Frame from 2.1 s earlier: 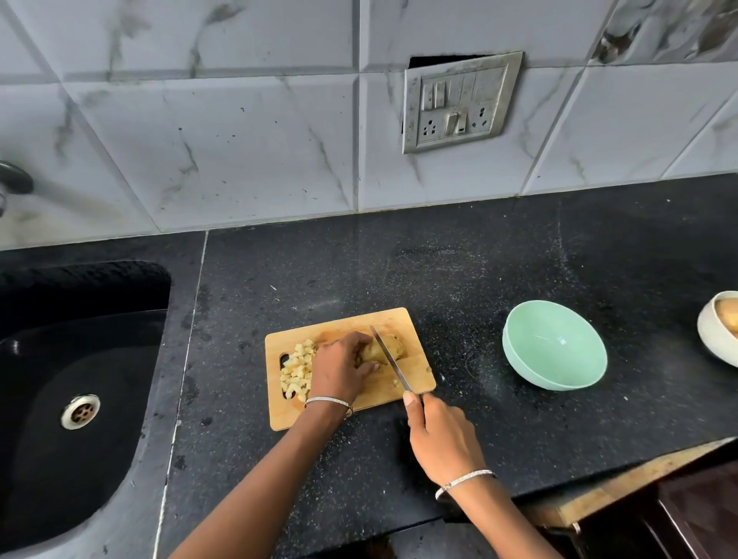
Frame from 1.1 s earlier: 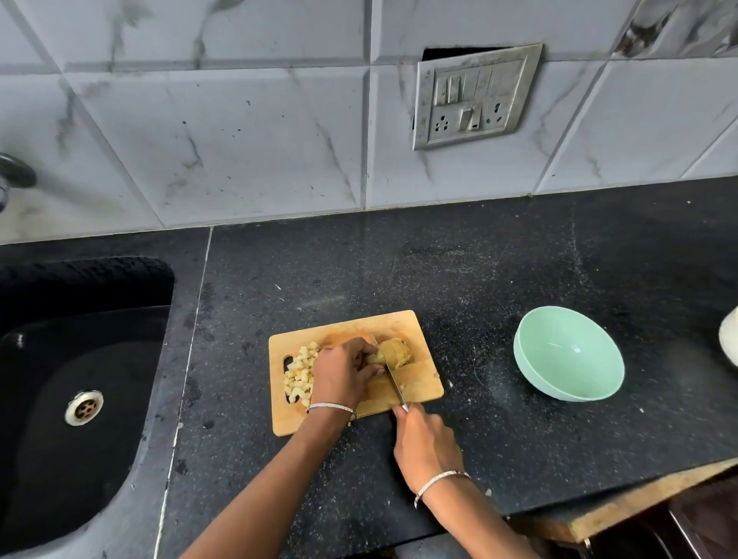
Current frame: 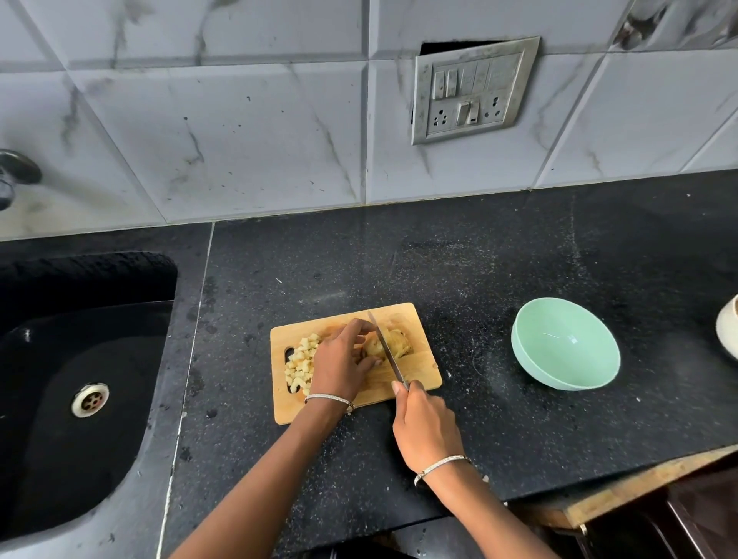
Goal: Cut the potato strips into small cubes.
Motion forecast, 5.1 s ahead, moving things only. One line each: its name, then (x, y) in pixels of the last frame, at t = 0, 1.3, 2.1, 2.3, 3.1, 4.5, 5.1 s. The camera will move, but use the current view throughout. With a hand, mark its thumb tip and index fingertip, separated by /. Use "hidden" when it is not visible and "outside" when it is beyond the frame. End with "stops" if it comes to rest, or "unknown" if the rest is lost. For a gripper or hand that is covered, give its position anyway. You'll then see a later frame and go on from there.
steel kitchen knife: (393, 363) (397, 379) (448, 357) (440, 356) (396, 374) (386, 372) (384, 373)
left hand: (380, 360)/(374, 333) (390, 344)/(387, 328) (388, 362)/(383, 328) (386, 364)/(377, 326) (377, 364)/(371, 345) (375, 362)/(367, 347) (370, 362)/(365, 347)
right hand: (397, 379)/(404, 395) (399, 390)/(405, 404) (458, 375)/(455, 412) (447, 371)/(446, 397) (405, 392)/(408, 417) (389, 388)/(394, 405) (388, 391)/(396, 405)

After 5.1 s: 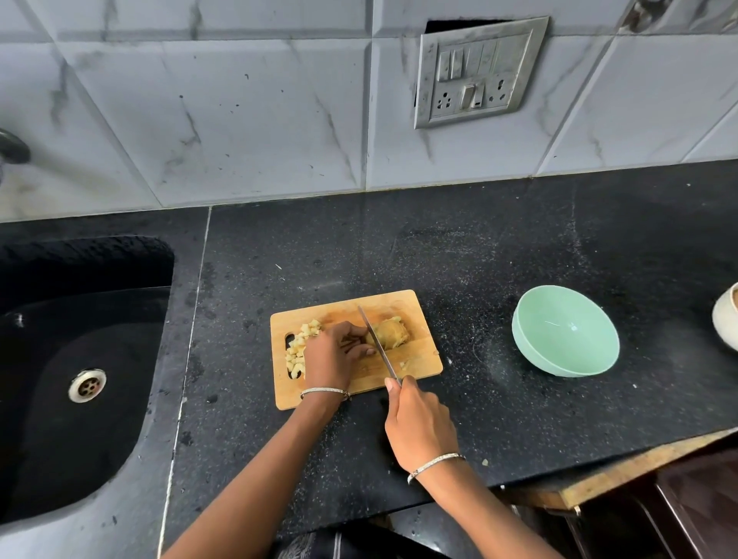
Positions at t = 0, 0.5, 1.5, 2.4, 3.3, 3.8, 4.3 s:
steel kitchen knife: (386, 360) (380, 357) (380, 360) (377, 357) (381, 378) (382, 364) (381, 361)
left hand: (371, 348)/(366, 333) (366, 346)/(366, 334) (364, 348)/(362, 338) (360, 345)/(362, 338) (355, 341)/(359, 336) (351, 336)/(353, 325) (335, 328)/(348, 319)
right hand: (391, 377)/(397, 391) (381, 371)/(390, 382) (387, 379)/(395, 389) (379, 371)/(391, 377) (388, 391)/(394, 427) (389, 383)/(391, 404) (388, 381)/(390, 399)

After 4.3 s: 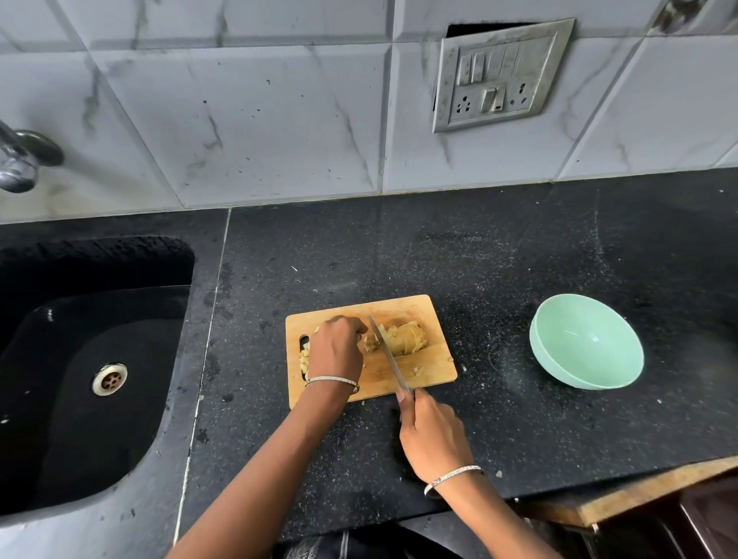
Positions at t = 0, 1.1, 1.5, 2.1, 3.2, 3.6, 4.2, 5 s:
steel kitchen knife: (394, 367) (391, 371) (389, 374) (419, 349) (416, 353) (414, 355) (413, 359) (399, 379)
bunch of potato strips: (369, 341) (369, 344) (370, 342) (379, 337) (384, 335) (385, 341) (384, 342) (378, 339)
left hand: (349, 332)/(362, 322) (356, 346)/(366, 347) (348, 344)/(352, 347) (368, 338)/(368, 338) (395, 356)/(382, 322) (394, 357)/(388, 332) (391, 356)/(386, 335) (384, 357)/(380, 337)
right hand: (402, 387)/(403, 405) (402, 387)/(406, 408) (392, 388)/(399, 412) (429, 371)/(426, 402) (428, 375)/(424, 406) (425, 379)/(422, 408) (423, 379)/(423, 407) (405, 391)/(404, 423)

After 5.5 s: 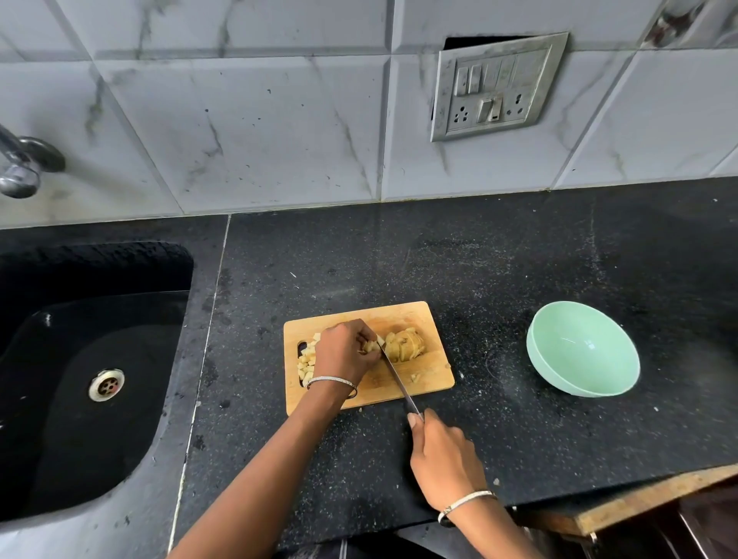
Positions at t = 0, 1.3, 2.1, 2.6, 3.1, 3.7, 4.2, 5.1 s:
steel kitchen knife: (402, 388) (402, 388) (412, 398) (383, 383) (391, 379) (392, 378) (393, 379) (388, 387)
bunch of potato strips: (372, 346) (368, 347) (370, 347) (363, 351) (367, 350) (367, 350) (369, 351) (364, 358)
left hand: (377, 354)/(374, 342) (357, 353)/(357, 337) (372, 358)/(368, 337) (342, 349)/(350, 339) (359, 353)/(359, 351) (371, 356)/(368, 337) (368, 358)/(369, 339) (367, 364)/(364, 352)
right hand: (413, 412)/(418, 430) (411, 407)/(408, 431) (423, 415)/(425, 445) (394, 404)/(400, 426) (398, 403)/(403, 421) (401, 397)/(398, 421) (402, 399)/(400, 419) (397, 407)/(401, 427)

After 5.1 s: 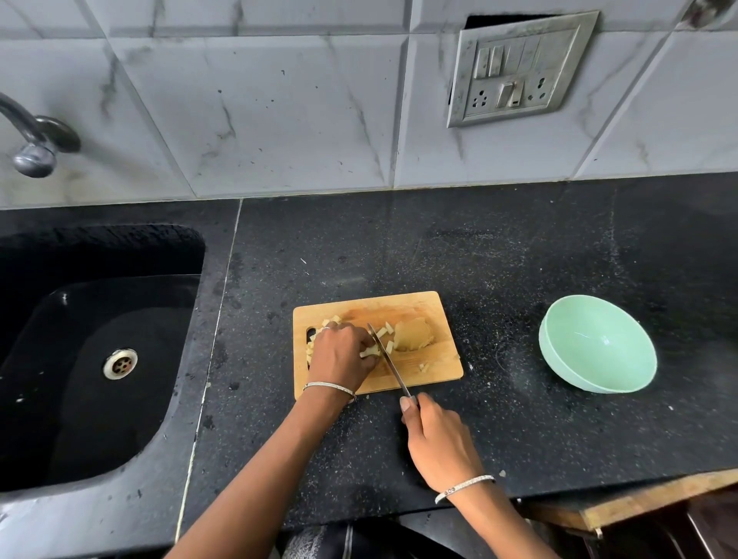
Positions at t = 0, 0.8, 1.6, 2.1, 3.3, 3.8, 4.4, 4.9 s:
steel kitchen knife: (397, 376) (396, 382) (404, 390) (399, 387) (397, 389) (393, 390) (407, 382) (399, 396)
left hand: (376, 352)/(373, 340) (372, 357)/(370, 344) (377, 361)/(370, 344) (375, 355)/(370, 342) (368, 358)/(364, 344) (366, 353)/(365, 346) (360, 359)/(360, 351) (359, 364)/(361, 354)
right hand: (405, 395)/(408, 416) (404, 404)/(408, 426) (417, 411)/(419, 436) (409, 408)/(415, 429) (407, 409)/(416, 432) (396, 406)/(407, 417) (417, 400)/(423, 434) (410, 411)/(417, 442)

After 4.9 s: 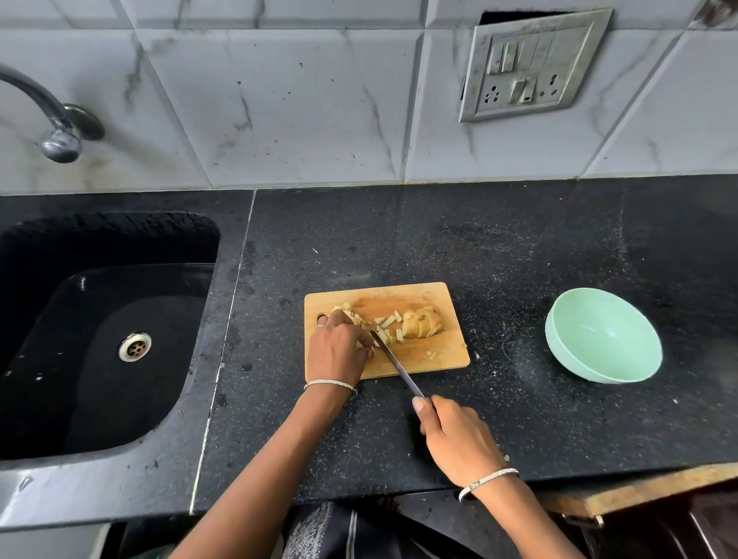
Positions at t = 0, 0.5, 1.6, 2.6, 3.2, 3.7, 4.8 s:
steel kitchen knife: (407, 379) (423, 368) (424, 364) (404, 360) (399, 354) (408, 368) (413, 369)
left hand: (368, 349)/(370, 340) (366, 336)/(361, 333) (371, 318)/(367, 318) (367, 314)/(371, 315) (366, 314)/(368, 318) (365, 312)/(366, 318) (377, 328)/(381, 325)
right hand: (417, 394)/(423, 425) (430, 385)/(435, 408) (430, 383)/(439, 410) (412, 378)/(417, 401) (408, 367)/(413, 380) (414, 385)/(418, 402) (419, 385)/(422, 410)

